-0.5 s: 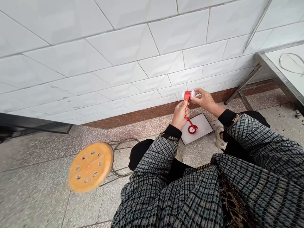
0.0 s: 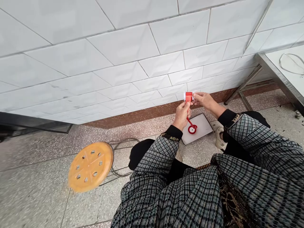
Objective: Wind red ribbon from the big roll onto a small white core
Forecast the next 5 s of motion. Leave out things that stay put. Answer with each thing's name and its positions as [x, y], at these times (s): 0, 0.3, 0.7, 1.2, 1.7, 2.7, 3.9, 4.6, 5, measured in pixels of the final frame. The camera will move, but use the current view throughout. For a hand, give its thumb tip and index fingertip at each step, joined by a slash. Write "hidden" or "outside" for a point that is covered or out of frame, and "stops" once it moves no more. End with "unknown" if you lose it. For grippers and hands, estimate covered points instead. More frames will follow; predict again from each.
left hand: [191, 99]/[191, 105] [192, 100]/[192, 108] [193, 101]/[189, 99] [188, 98]/[186, 104] [190, 99]/[191, 105] [193, 101]/[193, 108] [189, 97]/[186, 106] [193, 100]/[191, 105] [190, 100]/[190, 105]
right hand: [192, 95]/[191, 97] [192, 94]/[191, 100] [192, 94]/[191, 103] [189, 104]/[188, 95] [193, 101]/[190, 92] [190, 94]/[192, 98] [190, 105]/[188, 96] [192, 98]/[191, 92] [191, 97]/[191, 97]

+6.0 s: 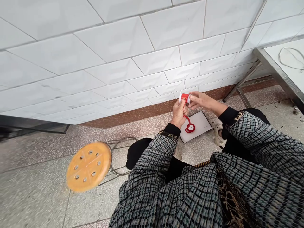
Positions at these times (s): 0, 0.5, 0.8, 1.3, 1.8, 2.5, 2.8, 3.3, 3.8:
small white spool with red ribbon: [185, 98] [188, 94] [187, 95] [189, 94] [189, 99] [187, 92] [184, 92] [181, 90] [183, 89]
red ribbon strand: [187, 118] [186, 118] [186, 119] [187, 119] [187, 119] [187, 118] [183, 118] [184, 113] [184, 112]
left hand: [184, 96]/[184, 105] [188, 96]/[188, 103] [189, 98]/[189, 103] [188, 98]/[189, 104] [191, 100]/[188, 96] [186, 93]/[187, 102] [184, 94]/[185, 101] [183, 93]/[185, 100] [186, 92]/[186, 99]
right hand: [186, 98]/[187, 97] [190, 98]/[191, 95] [189, 96]/[190, 97] [192, 91]/[191, 96] [193, 93]/[190, 102] [189, 98]/[190, 92] [186, 95]/[187, 94] [184, 92]/[183, 92] [185, 86]/[186, 91]

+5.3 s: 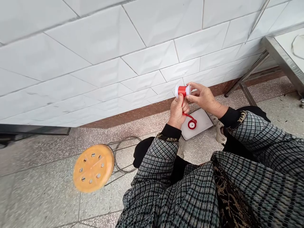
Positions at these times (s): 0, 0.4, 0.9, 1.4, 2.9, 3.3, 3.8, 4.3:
left hand: [181, 90]/[183, 103] [186, 94]/[188, 100] [187, 95]/[189, 103] [188, 96]/[186, 98] [186, 93]/[189, 101] [187, 93]/[188, 104] [186, 94]/[185, 98] [180, 91]/[183, 104]
right hand: [186, 97]/[185, 86] [186, 89]/[188, 88] [187, 87]/[190, 93] [188, 88]/[189, 95] [186, 91]/[189, 92] [185, 88]/[191, 96] [186, 90]/[187, 99] [188, 101]/[185, 89]

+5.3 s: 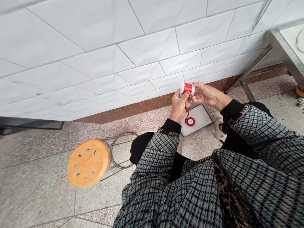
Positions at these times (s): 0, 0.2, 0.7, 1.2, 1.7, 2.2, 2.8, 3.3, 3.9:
left hand: [190, 88]/[186, 92] [186, 87]/[185, 95] [180, 84]/[183, 99] [183, 85]/[184, 97] [188, 87]/[186, 92] [182, 85]/[182, 98] [184, 85]/[184, 97] [189, 89]/[187, 91] [183, 85]/[183, 99]
right hand: [189, 81]/[189, 91] [186, 83]/[187, 92] [187, 96]/[185, 82] [185, 90]/[190, 94] [188, 79]/[188, 91] [185, 95]/[185, 86] [185, 88]/[189, 93] [189, 80]/[188, 92] [187, 96]/[185, 84]

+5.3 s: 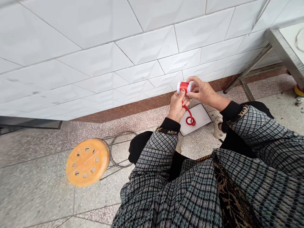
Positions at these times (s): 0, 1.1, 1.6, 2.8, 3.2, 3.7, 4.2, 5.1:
left hand: [183, 84]/[183, 98] [187, 87]/[187, 96] [186, 88]/[185, 91] [187, 87]/[186, 89] [187, 88]/[186, 91] [182, 85]/[183, 98] [185, 86]/[186, 91] [184, 86]/[184, 95]
right hand: [186, 96]/[186, 84] [186, 79]/[190, 88] [186, 82]/[187, 92] [184, 80]/[189, 88] [186, 80]/[188, 90] [186, 97]/[186, 84] [183, 87]/[188, 89] [186, 85]/[187, 91]

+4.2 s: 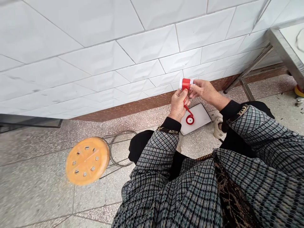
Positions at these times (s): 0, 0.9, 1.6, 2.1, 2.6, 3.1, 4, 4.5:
right hand: [184, 86]/[188, 88] [187, 84]/[188, 90] [185, 85]/[189, 90] [190, 76]/[191, 86] [189, 79]/[189, 91] [188, 94]/[186, 84] [189, 79]/[189, 87] [186, 94]/[186, 83]

